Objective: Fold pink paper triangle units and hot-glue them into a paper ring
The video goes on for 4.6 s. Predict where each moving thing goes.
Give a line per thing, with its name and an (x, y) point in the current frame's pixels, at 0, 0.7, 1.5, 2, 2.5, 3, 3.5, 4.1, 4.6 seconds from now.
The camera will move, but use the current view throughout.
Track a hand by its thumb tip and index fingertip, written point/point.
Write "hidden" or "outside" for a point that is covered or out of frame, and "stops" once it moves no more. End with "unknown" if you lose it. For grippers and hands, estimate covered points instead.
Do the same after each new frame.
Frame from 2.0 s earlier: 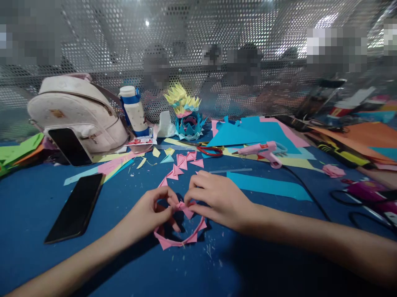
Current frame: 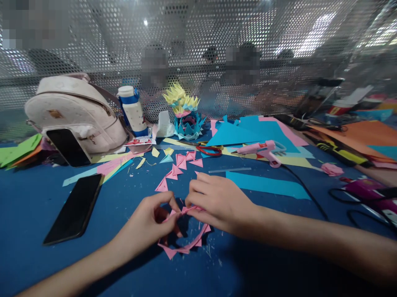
pink paper ring: (184, 231) (183, 237) (181, 230) (181, 231) (181, 237) (182, 207) (181, 196) (178, 198) (177, 198)
left hand: (186, 214)/(177, 215) (176, 216)/(176, 220) (174, 214)/(174, 221) (176, 210)/(175, 215) (176, 214)/(177, 222) (181, 208)/(178, 188) (179, 203)/(176, 212) (179, 209)/(180, 210) (179, 212)/(180, 215)
right hand: (189, 210)/(192, 206) (185, 215)/(187, 211) (191, 210)/(195, 208) (191, 210)/(196, 211) (193, 210)/(198, 215) (194, 194)/(197, 196) (188, 203)/(186, 184) (189, 201)/(190, 202) (186, 212)/(188, 212)

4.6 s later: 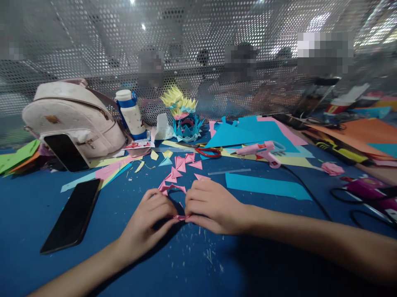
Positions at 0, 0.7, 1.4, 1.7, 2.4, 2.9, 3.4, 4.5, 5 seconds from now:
pink paper ring: (176, 203) (179, 199) (180, 194) (178, 196) (181, 199) (179, 199) (177, 198) (172, 194) (173, 195)
pink hot glue gun: (259, 151) (259, 151) (259, 151) (259, 151) (259, 151) (259, 151) (261, 151) (224, 182) (204, 191)
left hand: (178, 217)/(180, 220) (170, 208)/(175, 211) (172, 208)/(175, 201) (174, 210)/(174, 192) (173, 210)/(174, 213) (170, 209)/(174, 215) (169, 209)/(172, 213) (164, 202)/(169, 208) (167, 203)/(170, 207)
right hand: (185, 217)/(188, 216) (191, 215)/(193, 213) (191, 200)/(192, 199) (194, 205)/(192, 203) (203, 172)/(202, 173) (205, 177)/(205, 177) (277, 166)/(278, 163) (225, 200)/(222, 194) (207, 202)/(214, 203)

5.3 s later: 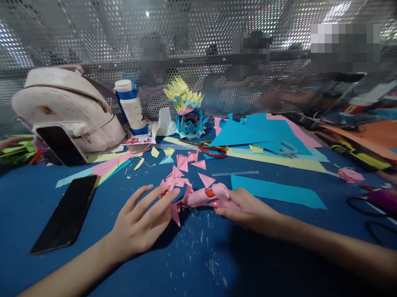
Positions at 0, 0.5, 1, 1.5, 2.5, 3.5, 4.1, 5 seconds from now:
pink hot glue gun: (211, 196) (211, 198) (212, 198) (213, 197) (215, 198) (210, 199) (210, 200) (235, 185)
right hand: (212, 209)/(223, 213) (212, 209)/(216, 209) (213, 208)/(218, 210) (213, 207)/(221, 208) (214, 208)/(222, 208) (211, 210)/(215, 209) (212, 210)/(216, 205) (240, 200)/(245, 197)

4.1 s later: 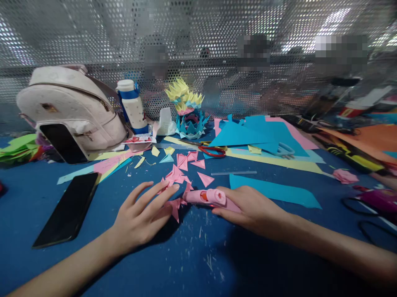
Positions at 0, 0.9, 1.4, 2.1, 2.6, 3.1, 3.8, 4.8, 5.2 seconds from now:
pink hot glue gun: (209, 198) (233, 183) (277, 154) (279, 159) stops
folded pink paper triangle: (205, 179) (205, 179) (205, 179) (205, 179) (205, 179) (204, 179) (196, 178) (185, 199) (182, 205)
left hand: (169, 206)/(173, 208) (169, 207)/(172, 209) (167, 203)/(170, 208) (167, 202)/(169, 208) (165, 202)/(167, 208) (166, 202)/(167, 207) (164, 199)/(166, 204) (166, 202)/(166, 208) (169, 203)/(169, 209)
right hand: (210, 207)/(215, 203) (237, 196)/(242, 194) (278, 163)/(275, 165) (294, 153)/(303, 144) (213, 181)/(210, 177) (207, 184)/(211, 178) (195, 182)/(203, 187) (184, 199)/(182, 201) (184, 203)/(183, 203)

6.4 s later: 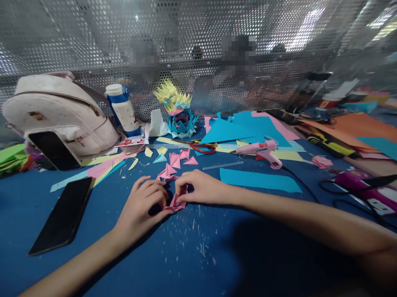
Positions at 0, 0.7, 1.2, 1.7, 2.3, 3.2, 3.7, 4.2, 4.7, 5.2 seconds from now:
folded pink paper triangle: (174, 201) (175, 200) (175, 204) (174, 205) (175, 205) (175, 200) (175, 207) (176, 213) stops
left hand: (172, 207)/(164, 208) (171, 205)/(164, 205) (166, 201)/(163, 207) (162, 208)/(163, 215) (161, 205)/(162, 211) (165, 196)/(165, 199) (162, 200)/(161, 212) (156, 214)/(157, 231) (155, 216)/(158, 230) (153, 218)/(158, 227)
right hand: (178, 201)/(180, 201) (178, 196)/(174, 202) (177, 199)/(174, 205) (177, 200)/(174, 204) (179, 200)/(175, 206) (176, 209)/(172, 200) (178, 196)/(179, 198) (180, 215)/(180, 212) (180, 212)/(185, 212) (178, 211)/(182, 211)

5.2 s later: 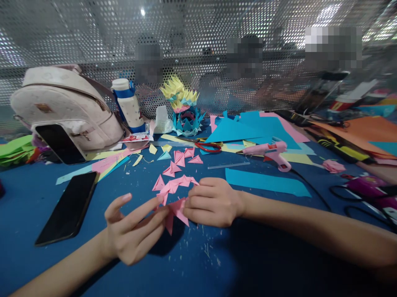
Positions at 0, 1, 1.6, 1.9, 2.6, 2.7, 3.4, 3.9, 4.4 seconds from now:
left hand: (159, 217)/(163, 226) (163, 216)/(163, 224) (167, 207)/(163, 218) (170, 206)/(169, 213) (173, 238)/(181, 225) (172, 239)/(181, 226) (173, 236)/(180, 224) stops
right hand: (184, 211)/(188, 211) (186, 207)/(185, 206) (185, 198)/(180, 199) (185, 199)/(185, 200) (191, 211)/(192, 216) (192, 213)/(191, 216) (192, 216)/(189, 215) (191, 223)/(192, 225) (198, 213)/(192, 212)

